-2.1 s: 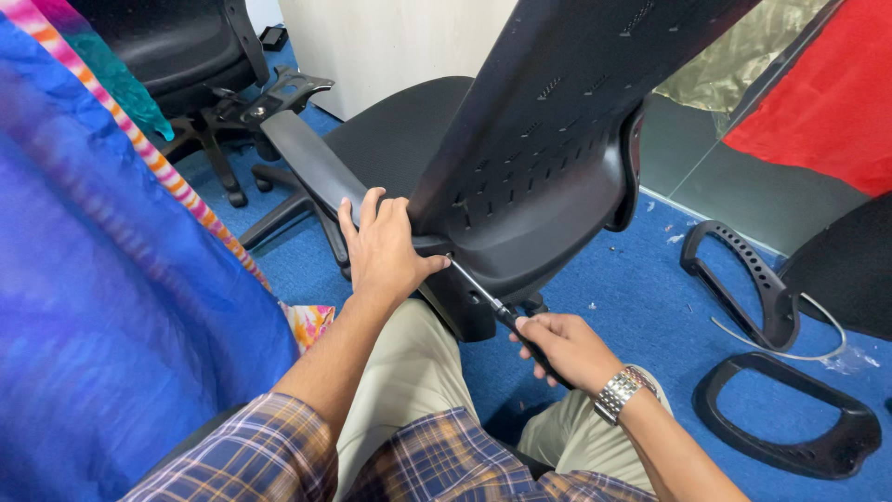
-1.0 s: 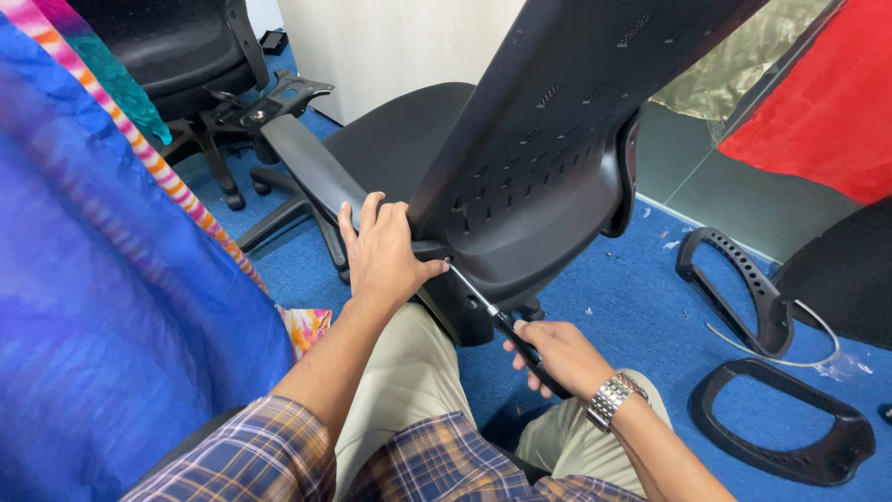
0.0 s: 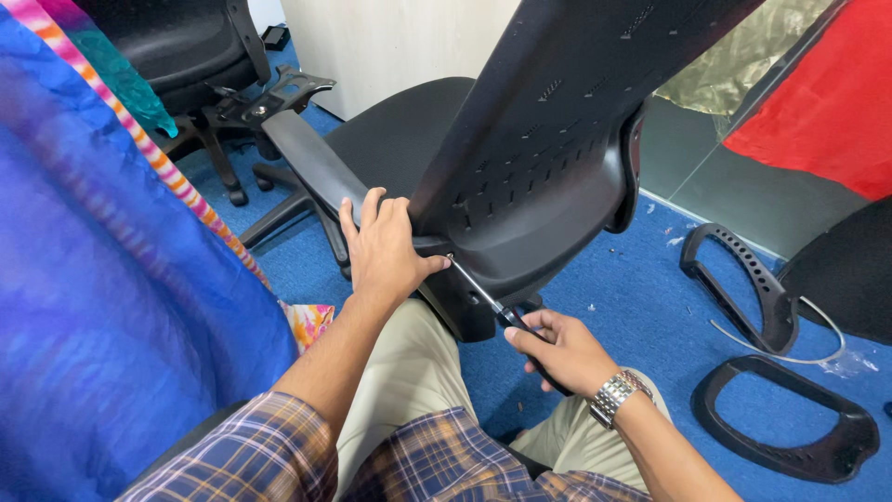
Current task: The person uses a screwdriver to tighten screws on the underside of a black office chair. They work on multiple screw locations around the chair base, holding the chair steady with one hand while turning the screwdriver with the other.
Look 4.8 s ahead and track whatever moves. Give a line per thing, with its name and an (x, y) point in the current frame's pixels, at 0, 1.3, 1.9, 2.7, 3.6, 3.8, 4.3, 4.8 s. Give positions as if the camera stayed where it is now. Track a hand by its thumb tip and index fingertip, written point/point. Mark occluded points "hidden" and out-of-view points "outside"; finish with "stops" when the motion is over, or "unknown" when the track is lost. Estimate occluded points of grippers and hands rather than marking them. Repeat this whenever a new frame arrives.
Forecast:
black-handled screwdriver: (507, 317) (515, 326) (522, 340) (524, 345) (521, 346) stops
left hand: (446, 266)/(407, 208) (448, 257)/(450, 272) (444, 271)/(441, 275) (443, 250)/(412, 253) (449, 263)/(426, 294) (460, 284)/(442, 277) (466, 305)/(436, 283) (462, 303)/(443, 288)
right hand: (512, 333)/(516, 337) (526, 331)/(519, 348) (534, 347)/(526, 366) (530, 351)/(523, 369) (535, 339)/(513, 363) (529, 336)/(513, 359) (514, 354)/(511, 372) (515, 360)/(512, 376)

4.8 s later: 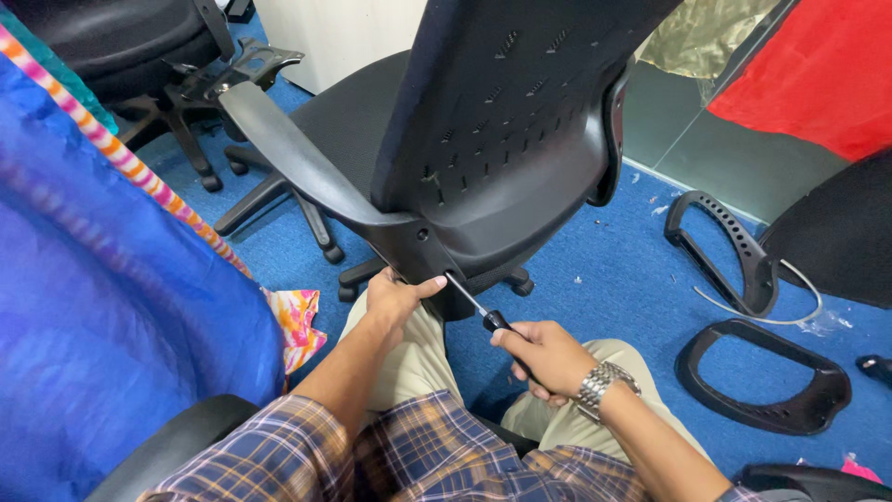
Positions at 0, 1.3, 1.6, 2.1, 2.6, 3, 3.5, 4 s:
black-handled screwdriver: (498, 323) (506, 319) (511, 306) (507, 314) (508, 319) stops
right hand: (497, 337)/(496, 353) (528, 318)/(504, 331) (525, 327)/(531, 315) (521, 319)/(518, 332) (537, 316)/(510, 319) (523, 341)/(526, 325) (516, 340)/(506, 334) (529, 319)/(502, 331)

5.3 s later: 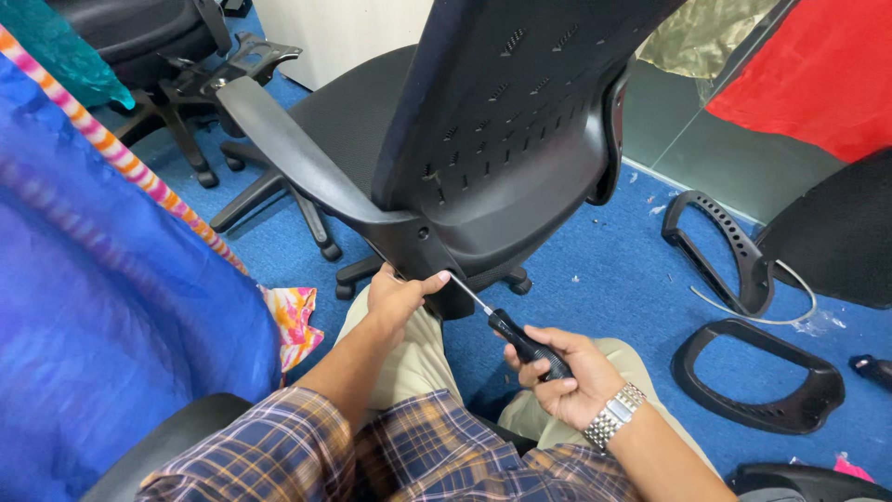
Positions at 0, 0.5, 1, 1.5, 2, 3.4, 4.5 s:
right hand: (526, 328)/(504, 343) (515, 333)/(507, 345) (510, 345)/(510, 339) (508, 333)/(502, 353) (521, 329)/(497, 337) (503, 333)/(482, 347) (527, 319)/(502, 332)

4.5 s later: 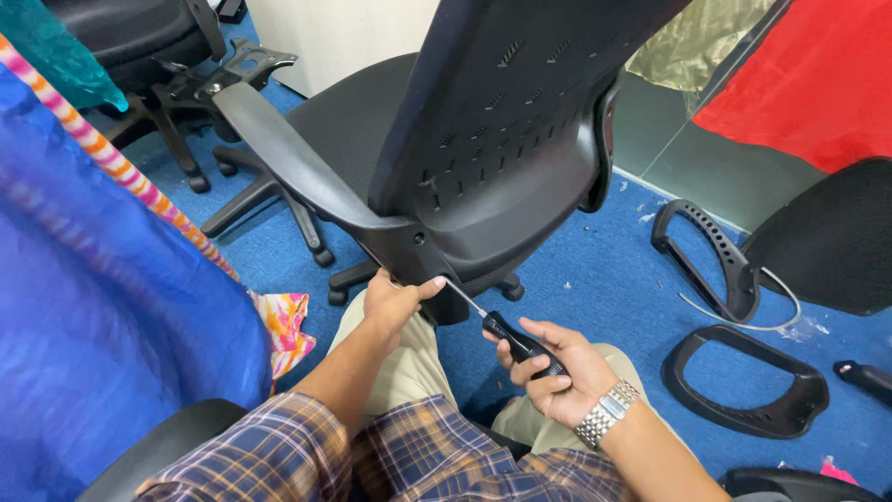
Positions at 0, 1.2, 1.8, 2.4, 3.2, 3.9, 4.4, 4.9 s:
right hand: (523, 325)/(498, 339) (515, 334)/(495, 349) (502, 352)/(515, 357) (502, 353)/(523, 349) (497, 354)/(518, 350) (500, 343)/(505, 354) (511, 327)/(497, 357) (503, 338)/(514, 358)

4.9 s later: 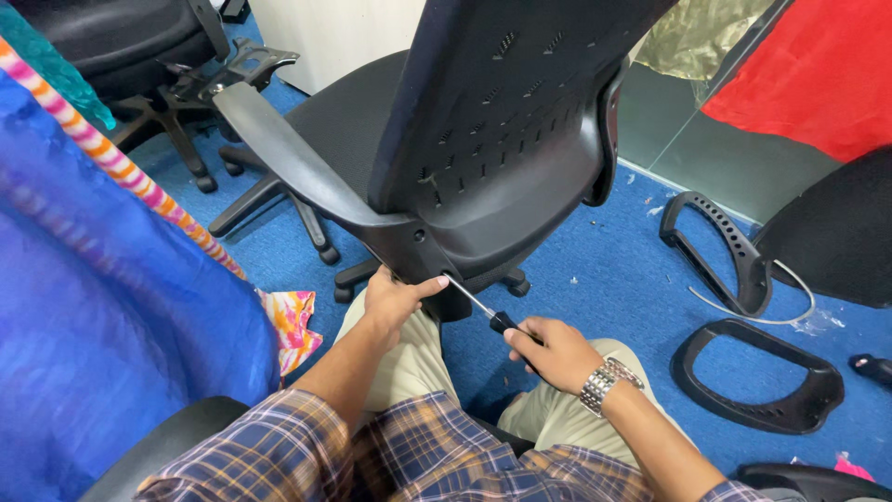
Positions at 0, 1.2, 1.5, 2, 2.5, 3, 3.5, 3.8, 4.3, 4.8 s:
left hand: (444, 283)/(417, 264) (426, 262)/(412, 252) (427, 260)/(416, 256) (440, 280)/(419, 273) (437, 289)/(414, 289) (436, 287)/(416, 274) stops
right hand: (502, 334)/(515, 354) (511, 342)/(520, 350) (504, 341)/(520, 344) (511, 341)/(530, 326) (499, 343)/(500, 352) (497, 348)/(511, 348) (505, 350)/(518, 348) (494, 335)/(495, 358) (499, 330)/(494, 352) (515, 326)/(506, 341)

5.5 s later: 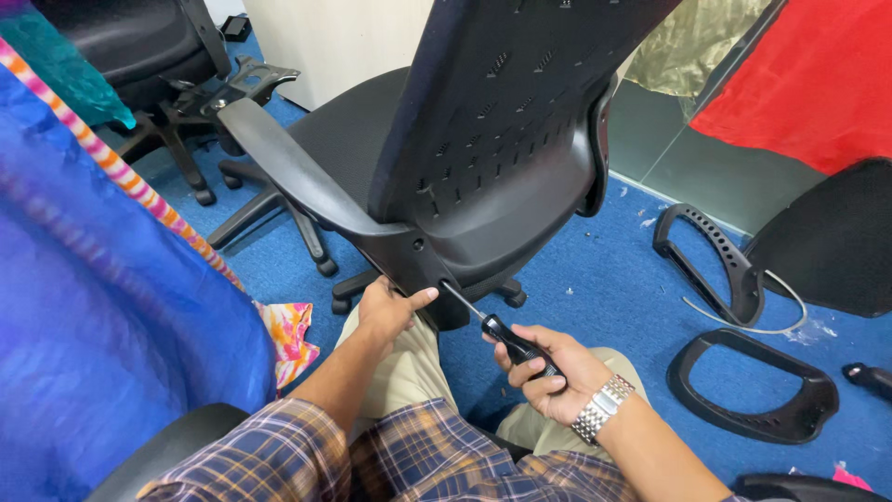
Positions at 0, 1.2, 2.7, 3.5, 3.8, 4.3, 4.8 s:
right hand: (521, 326)/(502, 339) (520, 324)/(500, 329) (501, 346)/(498, 350) (522, 330)/(499, 340) (520, 333)/(522, 330) (507, 346)/(494, 359) (524, 334)/(499, 348)

